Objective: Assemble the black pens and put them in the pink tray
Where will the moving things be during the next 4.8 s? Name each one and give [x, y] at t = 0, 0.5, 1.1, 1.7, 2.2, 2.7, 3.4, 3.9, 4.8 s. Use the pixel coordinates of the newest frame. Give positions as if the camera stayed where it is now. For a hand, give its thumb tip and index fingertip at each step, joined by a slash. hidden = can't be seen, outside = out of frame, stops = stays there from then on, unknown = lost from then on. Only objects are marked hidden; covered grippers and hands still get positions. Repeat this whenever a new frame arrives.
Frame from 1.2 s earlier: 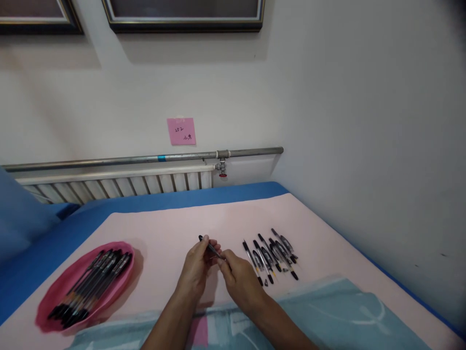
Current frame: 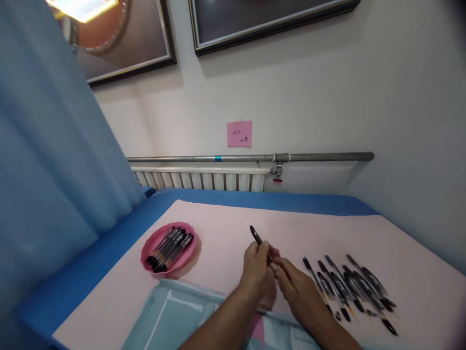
black pen with clear barrel: [267, 251] [181, 222] [167, 240] hidden hidden hidden hidden hidden hidden
black and clear pen cap: [256, 234] [186, 214] [171, 232] hidden hidden hidden hidden hidden hidden
clear pen barrel with black grip: [316, 283] [316, 283] [316, 283] [316, 283] [316, 283] [321, 281] [306, 285] [332, 271] [320, 266]
thin black ink refill: hidden hidden hidden hidden hidden hidden [298, 282] [295, 298] [270, 242]
left hand: [269, 238]/[272, 248] [188, 222]/[189, 225] [165, 238]/[168, 239] unknown
right hand: [275, 263]/[269, 263] [274, 266]/[274, 276] [269, 272]/[267, 278] [291, 263]/[287, 262] [346, 275]/[336, 276] [330, 299]/[321, 295] [320, 303]/[314, 297] [336, 281]/[332, 278] [332, 275]/[318, 267]

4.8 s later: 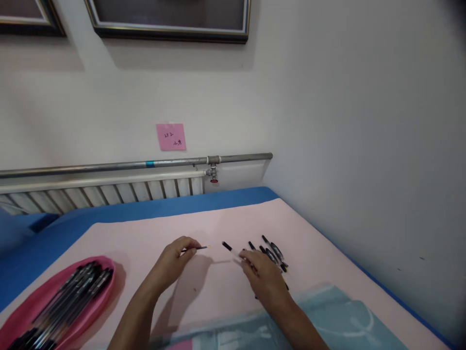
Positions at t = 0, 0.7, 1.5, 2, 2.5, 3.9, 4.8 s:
clear pen barrel with black grip: [237, 255] [234, 259] [233, 262] [225, 268] [255, 241] [220, 270] [223, 269]
thin black ink refill: [195, 248] [194, 250] [196, 255] [204, 263] hidden hidden hidden
small metal pen tip: hidden hidden hidden hidden [255, 294] [205, 240] [210, 244]
left hand: [194, 248]/[200, 249] [191, 250]/[197, 251] [188, 253]/[196, 257] [197, 258]/[203, 261] [218, 253]/[220, 252] [204, 237]/[204, 235] [212, 241]/[210, 245]
right hand: [245, 260]/[237, 256] [245, 264]/[236, 260] [244, 262]/[237, 264] [239, 269]/[231, 270] [254, 251]/[251, 249] [227, 280]/[223, 284] [227, 278]/[224, 278]

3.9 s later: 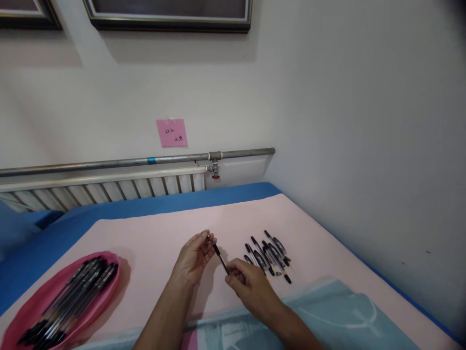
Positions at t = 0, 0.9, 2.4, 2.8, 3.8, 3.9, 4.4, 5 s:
clear pen barrel with black grip: [224, 265] [227, 264] [226, 266] [225, 268] [226, 273] [226, 275] [227, 274] [264, 240]
small metal pen tip: [209, 235] [214, 240] [216, 243] hidden hidden hidden hidden [261, 214]
left hand: [207, 233]/[208, 231] [216, 236]/[213, 241] [218, 237]/[216, 241] [219, 238]/[217, 242] [218, 239]/[215, 245] [217, 239]/[216, 243] [215, 235]/[219, 237] [253, 274]/[258, 274]
right hand: [231, 275]/[227, 278] [231, 273]/[228, 273] [229, 273]/[227, 276] [228, 275]/[225, 277] [228, 279]/[227, 281] [229, 280]/[226, 280] [231, 274]/[227, 272] [265, 240]/[261, 239]

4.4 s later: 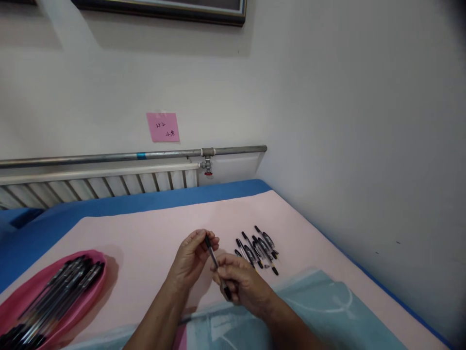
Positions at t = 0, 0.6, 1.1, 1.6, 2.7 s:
clear pen barrel with black grip: [217, 267] [254, 234] [229, 243] [223, 250] [215, 258]
small metal pen tip: hidden [250, 208] [218, 220] [206, 230] hidden
black and clear pen cap: hidden hidden [207, 237] [200, 234] [197, 236]
clear pen barrel with black grip: [245, 255] [248, 259] [226, 266] stops
left hand: [206, 230]/[209, 232] [243, 267]/[248, 267] [207, 236]/[212, 235] [199, 232]/[204, 230] [205, 233]/[199, 237]
right hand: [221, 267]/[216, 265] [254, 234]/[250, 232] [232, 249]/[228, 252] [229, 255]/[223, 259] [220, 263]/[214, 265]

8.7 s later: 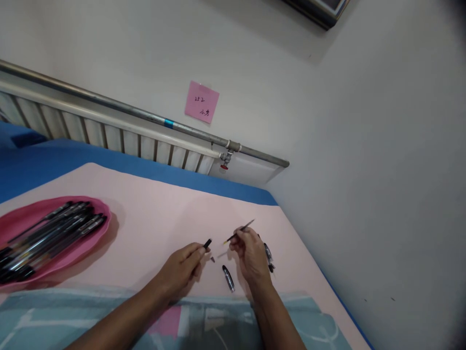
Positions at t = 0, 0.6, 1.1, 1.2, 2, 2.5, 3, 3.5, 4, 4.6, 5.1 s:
clear pen barrel with black grip: [199, 254] [203, 258] [203, 259] [201, 260] [198, 254] [200, 260] [201, 260] [202, 261] [201, 264] [199, 265] [197, 264]
thin black ink refill: [237, 233] [237, 235] [228, 239] [218, 246] hidden hidden hidden hidden hidden hidden hidden
small metal pen tip: [213, 259] [213, 259] [213, 259] [213, 257] [217, 244] [217, 245] [218, 248] [216, 251] [216, 256] [213, 254] [212, 251]
left hand: [207, 248]/[211, 253] [208, 258]/[214, 262] [209, 259]/[213, 266] [208, 257]/[212, 266] [205, 251]/[204, 264] [206, 257]/[206, 270] [206, 258]/[205, 272] [207, 259]/[206, 273] [209, 259]/[208, 273] [207, 260]/[206, 270] [207, 251]/[205, 264]
right hand: [239, 231]/[238, 231] [239, 232]/[239, 235] [229, 239]/[227, 241] [219, 246]/[216, 245] [220, 245]/[215, 245] [221, 244]/[213, 242] [224, 246]/[216, 245] [220, 250]/[216, 247] [219, 256]/[217, 253] [215, 253]/[216, 255] [213, 248]/[210, 246]

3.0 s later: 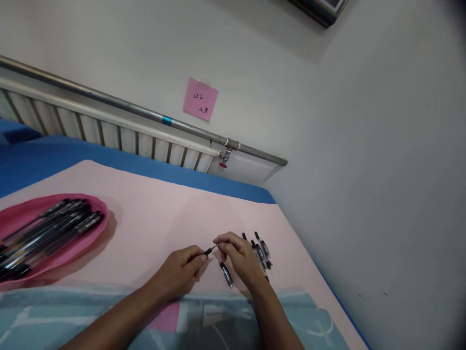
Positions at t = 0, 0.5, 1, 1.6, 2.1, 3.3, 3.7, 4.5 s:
clear pen barrel with black grip: [199, 258] [200, 258] [200, 261] [198, 262] [196, 261] [192, 263] stops
black and clear pen cap: [226, 275] [226, 275] [226, 275] [226, 275] hidden [208, 243] [207, 244] [205, 247]
right hand: [222, 243]/[215, 243] [218, 247]/[215, 244] [218, 253]/[215, 250] [213, 250]/[215, 253] [211, 245]/[208, 243] [209, 245]/[204, 241] [206, 247]/[204, 244] [205, 246]/[204, 247]

